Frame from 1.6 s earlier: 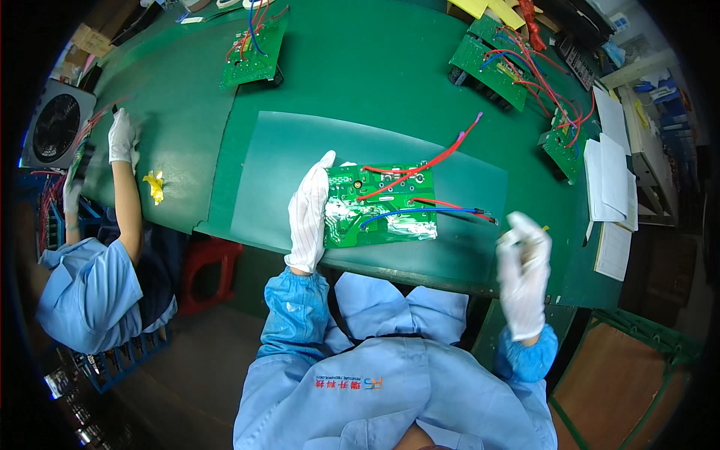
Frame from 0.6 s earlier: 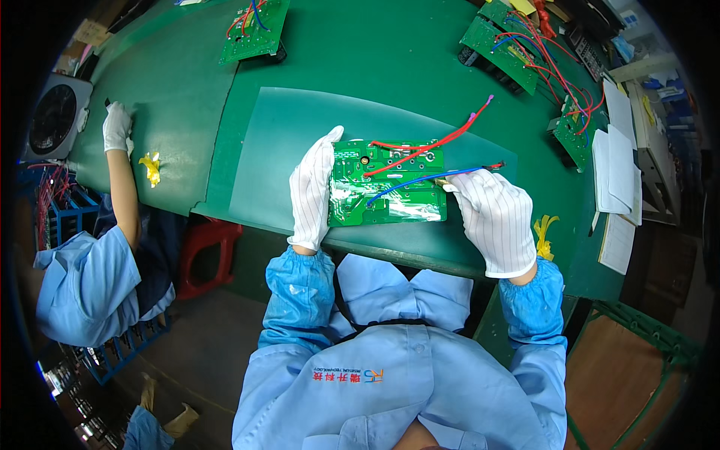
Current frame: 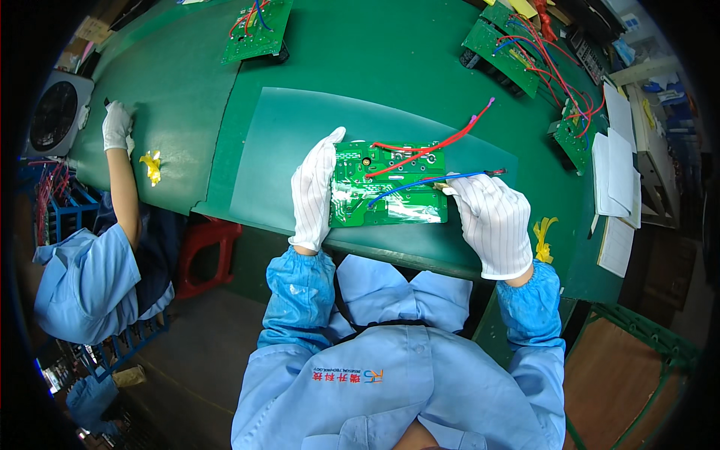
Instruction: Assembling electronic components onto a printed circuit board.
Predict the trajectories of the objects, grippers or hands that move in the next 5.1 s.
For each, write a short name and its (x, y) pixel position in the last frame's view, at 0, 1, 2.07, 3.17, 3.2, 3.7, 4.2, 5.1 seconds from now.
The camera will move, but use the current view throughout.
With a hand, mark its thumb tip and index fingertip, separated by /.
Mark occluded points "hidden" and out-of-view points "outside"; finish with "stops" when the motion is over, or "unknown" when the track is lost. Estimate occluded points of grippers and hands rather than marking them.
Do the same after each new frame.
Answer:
small blade tool with tan taped handle: (442, 187) (442, 190) (441, 194) (472, 222) (472, 221) (468, 226) (462, 229) (459, 222)
left hand: (330, 148)/(340, 132) (330, 148)/(339, 132) (330, 148)/(341, 133) (322, 156)/(349, 135) (322, 156)/(350, 135) (322, 161)/(348, 138) (317, 163)/(342, 139) (327, 155)/(335, 130)
right hand: (458, 197)/(456, 180) (462, 199)/(452, 176) (460, 199)/(457, 183) (452, 213)/(453, 197) (452, 214)/(454, 197) (449, 219)/(450, 201) (443, 220)/(447, 202) (444, 213)/(446, 198)

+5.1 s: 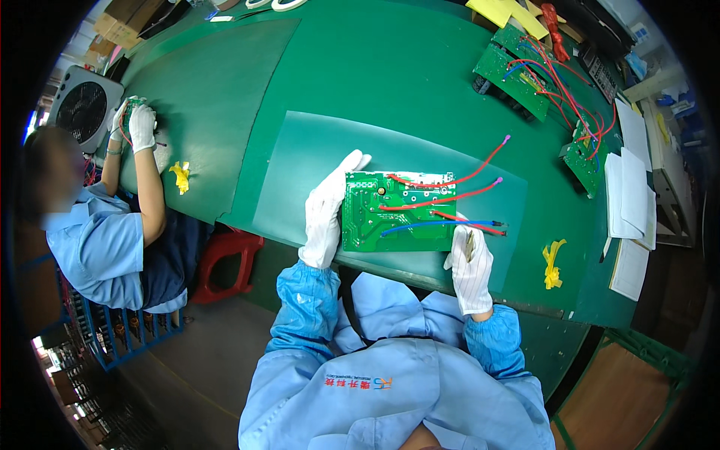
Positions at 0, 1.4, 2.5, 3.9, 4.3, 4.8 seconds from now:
green circuit board with capacitors and wires: (399, 211) (419, 205) (421, 196) (419, 202) stops
small blade tool with tan taped handle: (468, 245) (494, 195) (456, 213) (450, 234) (449, 235) (472, 236)
left hand: (344, 178)/(353, 155) (371, 189)/(370, 188) (368, 173)/(365, 173) stops
right hand: (454, 236)/(456, 222) (479, 182)/(471, 208) (433, 222)/(464, 168) (476, 250)/(467, 227) (470, 244)/(466, 232) (490, 247)/(485, 229)

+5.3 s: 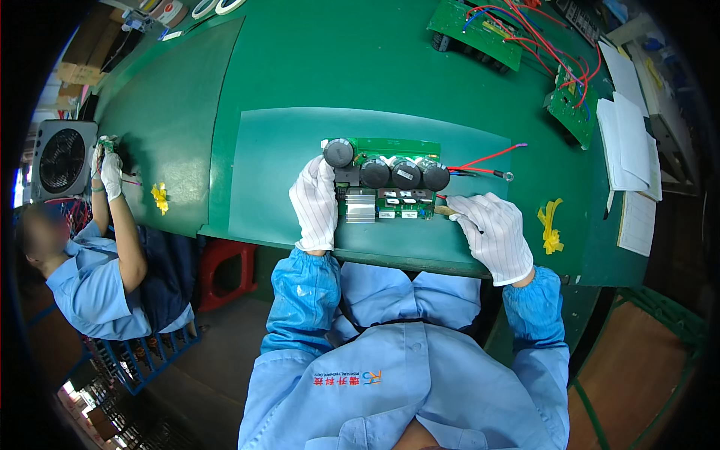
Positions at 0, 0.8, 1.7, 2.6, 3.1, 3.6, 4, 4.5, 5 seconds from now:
green circuit board with capacitors and wires: (386, 181) (388, 181) (363, 156) (357, 168) (359, 172) (362, 172) stops
small blade tool with tan taped handle: (446, 210) (461, 215) (490, 221) (463, 219) (378, 224) (401, 217) (408, 214) (395, 211) (401, 212)
left hand: (325, 161)/(327, 158) (322, 161)/(325, 158) (325, 136)/(320, 125) (283, 150)/(295, 148) (293, 155)/(296, 151) (297, 154)/(300, 151) (299, 154)/(304, 151) stops
right hand: (460, 217)/(455, 202) (463, 218)/(462, 200) (483, 223)/(487, 205) (447, 218)/(452, 204) (394, 233)/(381, 210) (411, 226)/(408, 197) (417, 230)/(410, 196) (433, 227)/(405, 202) (437, 230)/(411, 203)

